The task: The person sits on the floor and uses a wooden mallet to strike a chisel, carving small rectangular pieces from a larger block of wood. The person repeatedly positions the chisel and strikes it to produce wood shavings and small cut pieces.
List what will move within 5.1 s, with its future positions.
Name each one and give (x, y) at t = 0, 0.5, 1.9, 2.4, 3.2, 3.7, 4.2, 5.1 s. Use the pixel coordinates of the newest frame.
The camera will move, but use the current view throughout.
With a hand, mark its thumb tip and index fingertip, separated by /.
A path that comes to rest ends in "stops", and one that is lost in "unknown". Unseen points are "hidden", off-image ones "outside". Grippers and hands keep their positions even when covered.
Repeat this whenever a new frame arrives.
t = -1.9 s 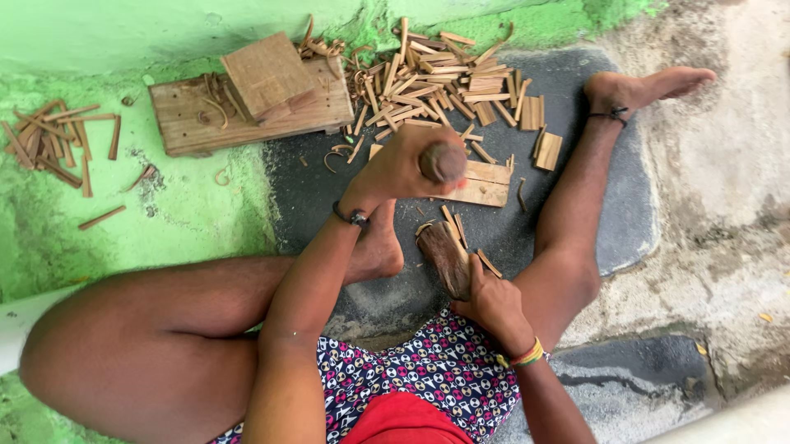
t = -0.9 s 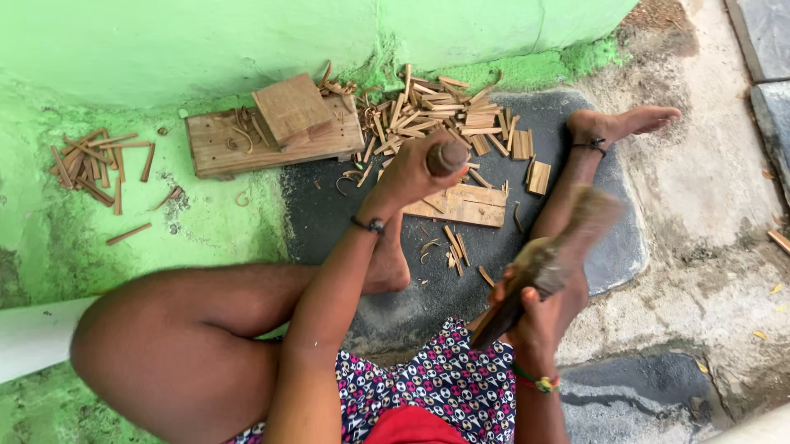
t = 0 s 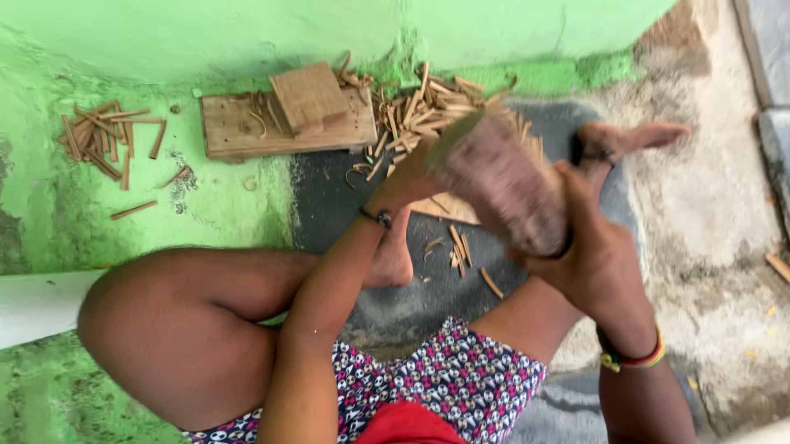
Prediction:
wooden-handled chisel: hidden hidden hidden (433, 167) (364, 176) (327, 169) (351, 172) (363, 185)
wooden mallet: (506, 191) (504, 211) (479, 199) (483, 272) (452, 265) stops
thin flat wooden plank: (447, 207) (447, 207) (447, 207) (447, 207) (447, 207) (447, 207) (457, 181) (467, 178)
right hand: (514, 255)/(562, 166) (496, 258)/(530, 174) (467, 246)/(497, 183) (468, 297)/(488, 268) (390, 220)/(399, 222) (494, 122)/(481, 102) (415, 192)/(436, 178) (514, 184)/(521, 176)

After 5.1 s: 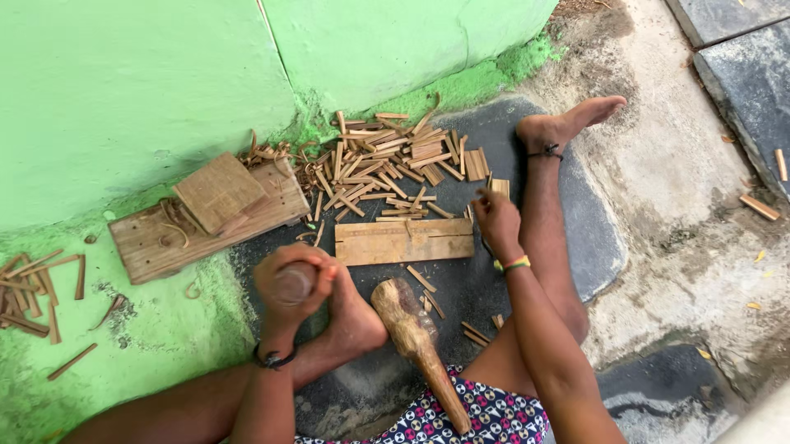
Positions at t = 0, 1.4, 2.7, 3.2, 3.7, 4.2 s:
wooden-handled chisel: (294, 284) (279, 297) (330, 286) (331, 269) (406, 230) (391, 222)
wooden mallet: (416, 342) (416, 342) (416, 342) (416, 342) (399, 357) (397, 334)
thin flat wooden plank: (404, 241) (396, 248) (407, 253) (402, 248) (388, 277) (388, 277)
left hand: (330, 264)/(314, 257) (323, 274)/(301, 267) (366, 270)/(341, 264) (370, 260)/(350, 250) (429, 240)/(412, 222) (411, 239)/(397, 224)
right hand: (474, 202)/(479, 192) (367, 239)/(367, 228) (359, 248)/(355, 241) (381, 245)/(383, 225) (432, 391)/(452, 336) (433, 369)/(443, 329)

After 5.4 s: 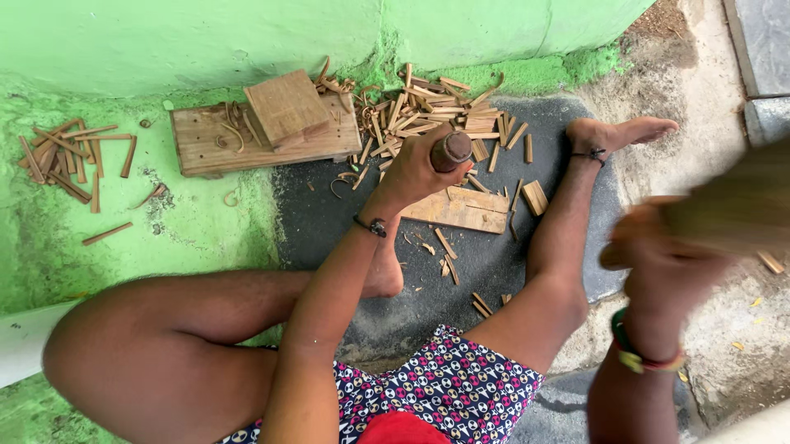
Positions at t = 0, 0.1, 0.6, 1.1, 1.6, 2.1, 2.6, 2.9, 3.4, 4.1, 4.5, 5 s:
wooden-handled chisel: (451, 152) (445, 161) (436, 158) (427, 170) (409, 174) (387, 179) (374, 214) (352, 203) (390, 209) (438, 183) (450, 169) (441, 142)
wooden mallet: (722, 210) (529, 168) (553, 146) (515, 184) (492, 207) (476, 274) (459, 261) stops
thin flat wooden plank: (452, 207) (452, 207) (452, 207) (452, 207) (452, 207) (452, 207) (452, 207) (475, 197) (471, 191) (465, 201) stops
left hand: (472, 169)/(457, 139) (468, 178)/(459, 146) (454, 177)/(444, 154) (448, 182)/(441, 159) (434, 190)/(425, 163) (422, 181)/(410, 175) (417, 202)/(402, 193) (401, 194)/(386, 184) (428, 201)/(414, 187) (460, 194)/(452, 168) (473, 177)/(458, 156) (463, 166)/(455, 140)
right hand: (630, 217)/(647, 212) (557, 227)/(575, 202) (541, 221)/(568, 192) (508, 238)/(530, 211) (483, 242)/(504, 209) (479, 310)/(493, 292) (408, 199)/(413, 173) (396, 196)/(395, 186) (400, 197)/(396, 188) (479, 195)/(482, 187) (492, 203)/(491, 196) (493, 164)/(492, 152)

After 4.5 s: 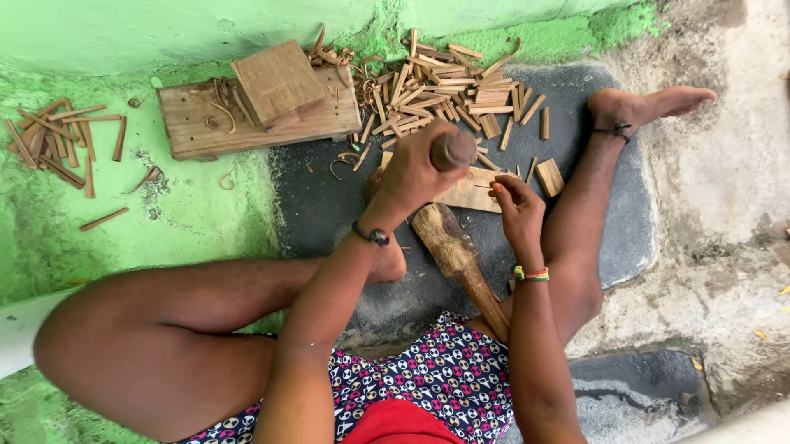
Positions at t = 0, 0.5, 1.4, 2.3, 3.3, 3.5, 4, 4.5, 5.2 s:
wooden-handled chisel: (452, 152) (442, 122) hidden (451, 119) (452, 125) (449, 134) (439, 157) (430, 176) (462, 188)
thin flat wooden plank: (462, 189) (462, 189) (462, 189) (462, 189) (462, 189) (462, 189) (462, 189) (462, 189) (470, 165)
left hand: (476, 161)/(460, 138) (465, 149)/(458, 120) (439, 169)/(437, 139) (474, 140)/(463, 122) (466, 150)/(465, 118) (464, 162)/(466, 132) (457, 196)/(452, 172) (445, 188)/(440, 168) (463, 200)/(471, 176)
right hand: (498, 186)/(497, 178) (496, 150)/(496, 136) (361, 106)/(397, 126) (527, 131)/(497, 134) (525, 98)/(511, 100) (507, 56)/(513, 69) (377, 113)/(419, 130) (465, 172)/(471, 152) (457, 188)/(466, 178)

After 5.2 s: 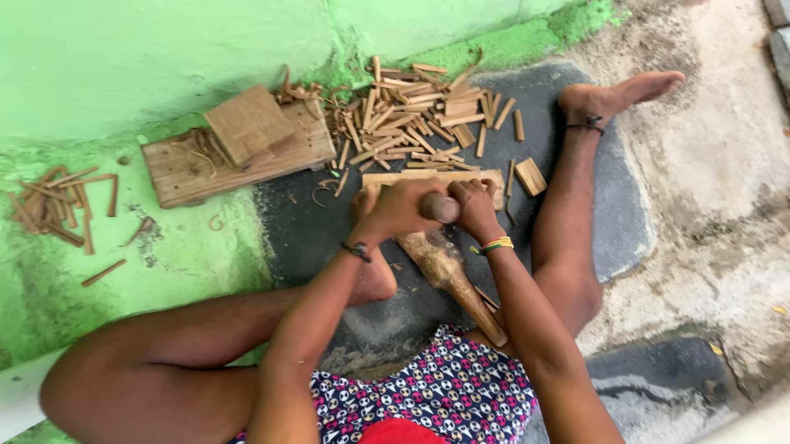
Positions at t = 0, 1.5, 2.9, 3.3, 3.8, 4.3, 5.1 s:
wooden-handled chisel: (439, 208) (318, 202) (421, 163) (424, 160) (410, 142) (418, 161) (316, 171)
thin flat wooden plank: (433, 189) (435, 198) (435, 195) (435, 195) (435, 195) (435, 195) (450, 190)
left hand: (443, 220)/(446, 195) (363, 197)/(343, 188) (447, 172)/(434, 160) (446, 172)/(435, 158) (436, 160)/(428, 145) (443, 181)/(436, 160) (359, 170)/(345, 163)
right hand: (445, 206)/(452, 195) (399, 195)/(405, 186) (475, 185)/(473, 181) (480, 180)/(478, 174) (494, 47)/(498, 66) (332, 120)/(387, 130) (406, 188)/(402, 175)

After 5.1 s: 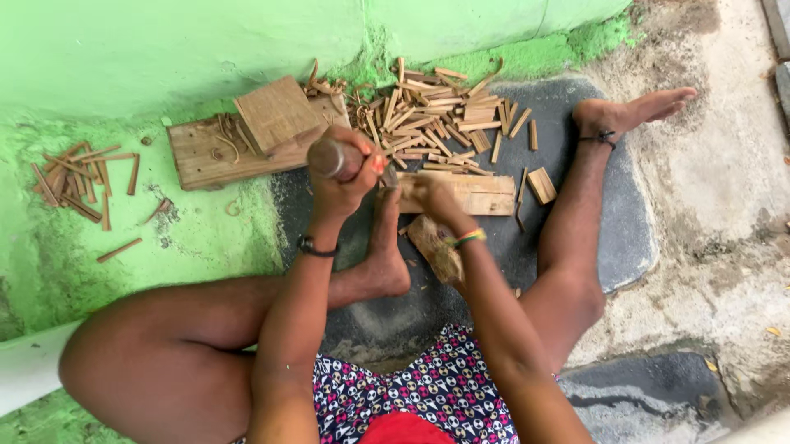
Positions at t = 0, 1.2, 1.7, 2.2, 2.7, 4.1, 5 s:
wooden-handled chisel: (339, 160) (338, 172) (364, 175) (348, 186) (360, 188) (376, 199) (368, 203)
wooden mallet: (437, 250) (432, 260) (429, 365) (424, 304) stops
small cut wooden stick: hidden (392, 253) (392, 253) (416, 234) (420, 253) hidden (436, 278)
left hand: (380, 163)/(368, 155) (379, 170)/(365, 168) (398, 175)/(385, 169) (391, 184)/(378, 177) (397, 190)/(386, 183) (408, 204)/(399, 197) (403, 205)/(392, 199)
right hand: (413, 189)/(409, 177) (447, 276)/(470, 231) (455, 323)/(452, 307) (420, 234)/(419, 227) (436, 255)/(432, 256) (451, 240)/(462, 225) (450, 229)/(465, 206)

